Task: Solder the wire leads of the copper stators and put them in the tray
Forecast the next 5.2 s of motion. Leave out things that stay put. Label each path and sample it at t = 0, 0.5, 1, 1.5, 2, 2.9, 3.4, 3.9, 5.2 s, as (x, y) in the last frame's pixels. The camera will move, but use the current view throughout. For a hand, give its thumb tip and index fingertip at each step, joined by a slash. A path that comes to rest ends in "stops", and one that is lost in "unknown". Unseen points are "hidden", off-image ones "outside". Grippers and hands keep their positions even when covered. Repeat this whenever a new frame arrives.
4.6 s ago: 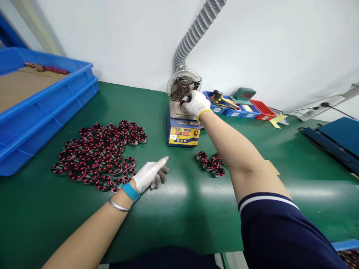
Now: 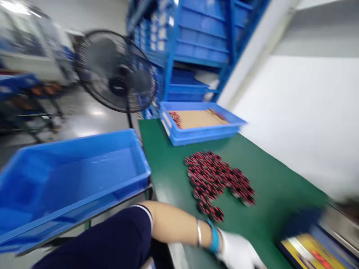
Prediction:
red-wound copper stator: hidden outside outside outside outside (272, 251) outside outside outside
red-wound copper stator: (217, 214) (217, 214) (217, 214) (217, 214) (217, 214) (217, 214) (217, 214) (217, 214) (237, 230)

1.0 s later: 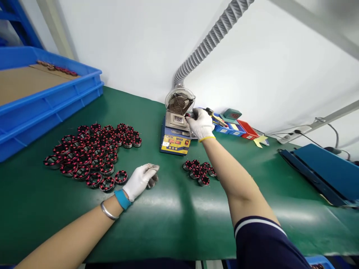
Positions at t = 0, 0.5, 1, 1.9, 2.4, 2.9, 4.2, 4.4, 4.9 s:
red-wound copper stator: (178, 136) (184, 111) (185, 107) (154, 163) (188, 114) (184, 115) (184, 166) (186, 165) (188, 167)
red-wound copper stator: (121, 177) (121, 177) (121, 177) (121, 177) (121, 177) (121, 177) (138, 171) (141, 170) (149, 182)
left hand: (159, 167)/(157, 171) (165, 172)/(161, 174) (165, 173)/(162, 174) (159, 170)/(153, 154) (163, 177)/(158, 159) (163, 177)/(159, 159) (130, 176)/(132, 162) (146, 175)/(143, 158) (150, 196)/(154, 167)

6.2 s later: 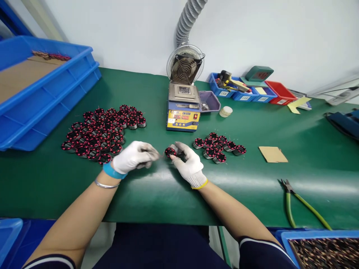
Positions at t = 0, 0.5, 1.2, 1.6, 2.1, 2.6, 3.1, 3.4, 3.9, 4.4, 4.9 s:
red-wound copper stator: (171, 152) (170, 153) (183, 131) (190, 71) (185, 74) (169, 97) (150, 135) (169, 115) (189, 81) stops
left hand: (158, 154)/(156, 158) (156, 147)/(151, 156) (162, 146)/(160, 152) (168, 154)/(169, 153) (170, 154)/(169, 151) (164, 145)/(159, 133) (156, 140)/(149, 128) (165, 148)/(152, 128) (164, 148)/(156, 131) stops
right hand: (171, 155)/(173, 143) (171, 156)/(172, 144) (183, 132)/(185, 120) (189, 78)/(190, 70) (187, 82)/(184, 76) (168, 96)/(169, 90) (150, 130)/(154, 134) (165, 113)/(168, 107) (186, 84)/(189, 76) stops

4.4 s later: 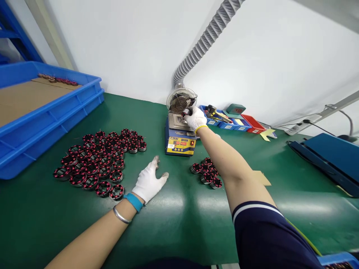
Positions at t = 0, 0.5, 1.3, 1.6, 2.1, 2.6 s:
red-wound copper stator: (187, 113) (186, 112) (188, 118) (197, 167) stops
bunch of red-wound stators: (227, 173) (227, 173) (227, 173) (227, 173) (227, 173) (220, 177)
left hand: (165, 173)/(157, 156) (165, 173)/(157, 157) (165, 173)/(159, 157) (166, 173)/(159, 158) (167, 177)/(159, 162) (169, 179)/(161, 164)
right hand: (184, 115)/(186, 109) (184, 115)/(186, 110) (190, 120)/(188, 113) (204, 167)/(194, 161) (218, 184)/(227, 167) (210, 191)/(220, 163)

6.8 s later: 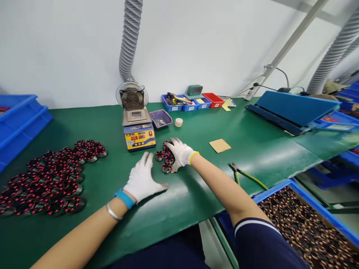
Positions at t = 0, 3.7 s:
bunch of red-wound stators: (167, 156) outside
right hand: (172, 172)/(165, 142) outside

